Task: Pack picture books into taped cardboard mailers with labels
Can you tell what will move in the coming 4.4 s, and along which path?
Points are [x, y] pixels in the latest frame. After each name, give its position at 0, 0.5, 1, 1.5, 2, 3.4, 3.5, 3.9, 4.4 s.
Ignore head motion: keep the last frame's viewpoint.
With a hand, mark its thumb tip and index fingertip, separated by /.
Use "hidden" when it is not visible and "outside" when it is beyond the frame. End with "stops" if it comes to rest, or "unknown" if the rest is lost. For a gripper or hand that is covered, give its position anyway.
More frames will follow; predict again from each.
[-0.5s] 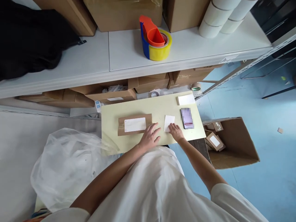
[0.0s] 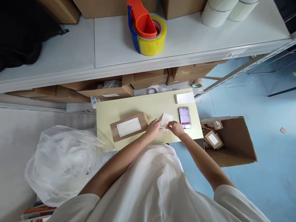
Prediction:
white shipping label: [166, 120] [165, 125] [149, 112] [146, 108] [150, 110] [99, 152] [97, 155] [92, 162] [85, 160]
white label sheets: hidden hidden [166, 129] [165, 125] [166, 128] [156, 139] stops
left hand: [162, 128]/[163, 123] [162, 117]/[163, 118] [164, 117]/[169, 120] [162, 113]/[162, 117] [151, 104]/[150, 104] [85, 178]/[96, 165] [81, 182]/[91, 173] [76, 194]/[86, 187] [79, 188]/[88, 184]
right hand: [167, 127]/[168, 127] [169, 124]/[171, 114] [167, 119]/[164, 120] [164, 126]/[168, 116] [166, 127]/[169, 124] [94, 176]/[92, 169] [91, 180]/[90, 173] [87, 188]/[83, 182] [87, 188]/[79, 183]

